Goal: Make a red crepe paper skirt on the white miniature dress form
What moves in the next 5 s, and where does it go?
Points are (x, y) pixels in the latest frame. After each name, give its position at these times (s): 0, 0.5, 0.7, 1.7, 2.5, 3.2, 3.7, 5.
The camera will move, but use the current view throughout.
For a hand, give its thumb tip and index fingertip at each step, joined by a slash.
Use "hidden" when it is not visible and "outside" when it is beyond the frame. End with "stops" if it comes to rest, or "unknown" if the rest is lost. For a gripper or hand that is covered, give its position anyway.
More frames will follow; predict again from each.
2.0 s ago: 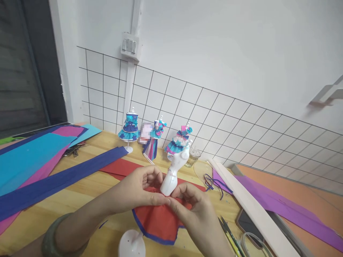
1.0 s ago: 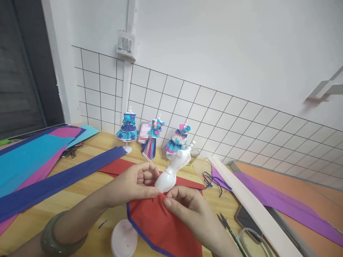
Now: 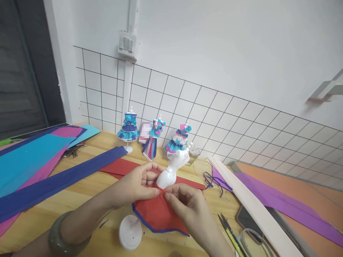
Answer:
white miniature dress form: (169, 174) (169, 174) (170, 174) (171, 173) (171, 172) (170, 172) (171, 172) (159, 167)
red crepe paper skirt with blue trim: (158, 214) (159, 214) (160, 216) (161, 213) (163, 213) (162, 212) (162, 208) (155, 189)
left hand: (162, 193)/(164, 176) (163, 193)/(165, 175) (162, 196)/(166, 175) (168, 187)/(167, 175) (166, 187)/(168, 169) (163, 188)/(168, 168) (165, 190)/(169, 169) (161, 173)/(160, 163)
right hand: (165, 191)/(162, 200) (165, 193)/(161, 200) (165, 191)/(163, 199) (167, 190)/(166, 196) (167, 190)/(168, 202) (167, 193)/(163, 199) (168, 190)/(165, 195) (152, 209)/(146, 206)

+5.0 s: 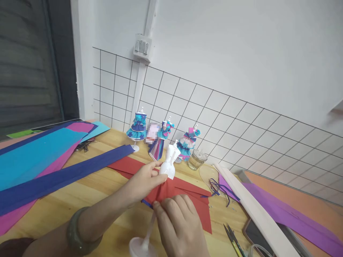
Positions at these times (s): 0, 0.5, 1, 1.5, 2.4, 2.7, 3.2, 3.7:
white miniature dress form: (168, 168) (168, 165) (174, 172) (158, 156) (159, 153) (162, 154) (181, 176) (183, 180)
red crepe paper skirt with blue trim: (164, 191) (161, 195) (165, 205) (158, 182) (159, 181) (161, 183) (176, 215) (175, 213)
left hand: (170, 175)/(168, 165) (168, 173)/(170, 161) (172, 181)/(177, 166) (161, 161)/(158, 151) (160, 158)/(156, 145) (164, 161)/(164, 148) (181, 188)/(189, 170) (175, 179)/(185, 170)
right hand: (162, 211)/(155, 207) (169, 206)/(164, 194) (181, 185)/(182, 186) (152, 202)/(147, 207) (165, 191)/(152, 208) (186, 183)/(175, 201) (180, 192)/(178, 176) (179, 191)/(177, 178)

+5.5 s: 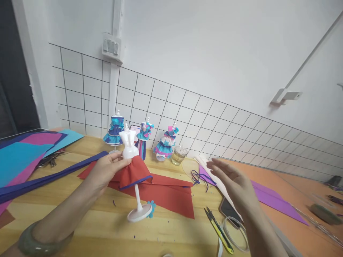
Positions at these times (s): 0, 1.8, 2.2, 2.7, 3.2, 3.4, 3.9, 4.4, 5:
white miniature dress form: (130, 152) (140, 158) (143, 161) (143, 161) (145, 163) (145, 163) (146, 164) (147, 164) (149, 167)
red crepe paper skirt with blue trim: (132, 173) (146, 184) (148, 189) (148, 189) (148, 192) (147, 192) (147, 195) (147, 195) (148, 199)
yellow and black thread snips: (218, 229) (160, 217) (161, 213) (160, 212) (160, 210) stops
left hand: (134, 158)/(134, 152) (142, 167)/(137, 149) (144, 171)/(140, 153) (145, 171)/(139, 152) (146, 172)/(142, 155) (145, 172)/(142, 155) (146, 173)/(145, 157) (146, 174)/(145, 158) (148, 176)/(144, 159)
right hand: (214, 167)/(211, 161) (166, 208)/(151, 217) (165, 205)/(149, 211) (165, 203)/(151, 213) (162, 202)/(158, 224) (163, 202)/(159, 224) (163, 200)/(159, 223) (163, 200)/(158, 225) (164, 200)/(159, 230)

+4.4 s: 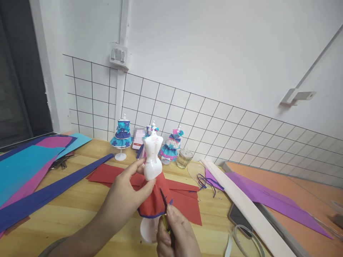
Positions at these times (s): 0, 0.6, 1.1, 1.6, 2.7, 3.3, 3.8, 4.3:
white miniature dress form: (153, 168) (155, 170) (155, 171) (155, 171) (157, 173) stops
red crepe paper skirt with blue trim: (154, 199) (155, 203) (155, 204) (156, 203) (157, 207) (157, 208) (157, 208) (157, 212)
left hand: (153, 177)/(152, 161) (155, 180)/(150, 162) (155, 180)/(151, 162) (154, 179)/(149, 161) (156, 182)/(154, 164) (156, 183)/(154, 165) (158, 183)/(156, 165) (158, 184)/(157, 166)
right hand: (170, 205)/(166, 230) (172, 204)/(166, 235) (172, 204)/(166, 236) (172, 204)/(167, 236) (171, 203)/(166, 224) (171, 204)/(168, 237) (171, 203)/(170, 236) (170, 202)/(171, 231)

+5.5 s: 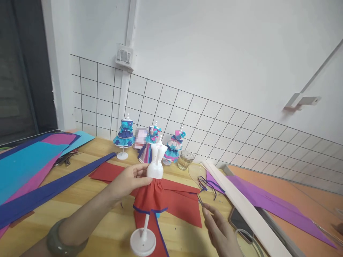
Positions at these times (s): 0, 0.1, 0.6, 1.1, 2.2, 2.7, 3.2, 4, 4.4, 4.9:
white miniature dress form: (155, 171) (153, 170) (150, 167) (137, 151) (154, 178) (151, 174) stops
red crepe paper skirt with blue trim: (151, 196) (149, 195) (146, 191) (137, 174) (151, 198) (146, 193) stops
flat red crepe paper strip with blue edge: (159, 239) (159, 239) (159, 239) (142, 237) (210, 225) (208, 220) (209, 225) hidden (182, 224) (197, 218)
yellow and black thread snips: (207, 213) (220, 218) (220, 228) (225, 231) stops
left hand: (155, 178)/(158, 166) (155, 177)/(157, 167) (153, 173)/(154, 164) (141, 157)/(141, 148) (158, 185)/(157, 175) (154, 180)/(153, 170) (151, 181)/(150, 163) (178, 225)/(176, 225) (171, 237)/(169, 235) (174, 243)/(174, 243)
right hand: (205, 208)/(203, 208) (213, 214)/(215, 217) (218, 225)/(220, 228) outside/(167, 224) (213, 227)/(218, 242) (213, 228)/(211, 229) (211, 229)/(208, 233) unknown

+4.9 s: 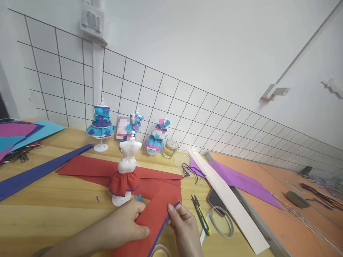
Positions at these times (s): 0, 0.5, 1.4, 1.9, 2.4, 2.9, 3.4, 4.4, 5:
flat red crepe paper strip with blue edge: (151, 223) (149, 225) (144, 227) (143, 227) (144, 227) (148, 222) (147, 225) (148, 224) (151, 220)
left hand: (150, 233)/(150, 233) (148, 237)/(151, 239) (145, 235)/(151, 237) (146, 235)/(150, 236) (149, 234)/(149, 238) (148, 244)/(155, 227) (148, 246)/(159, 231) (144, 248)/(157, 235) (142, 252)/(157, 238)
right hand: (169, 206)/(167, 217) (181, 200)/(176, 208) (186, 201)/(185, 219) (180, 199)/(177, 195) (173, 203)/(171, 217) (179, 198)/(169, 212) (165, 209)/(166, 232) (160, 213)/(160, 240) (169, 205)/(167, 232)

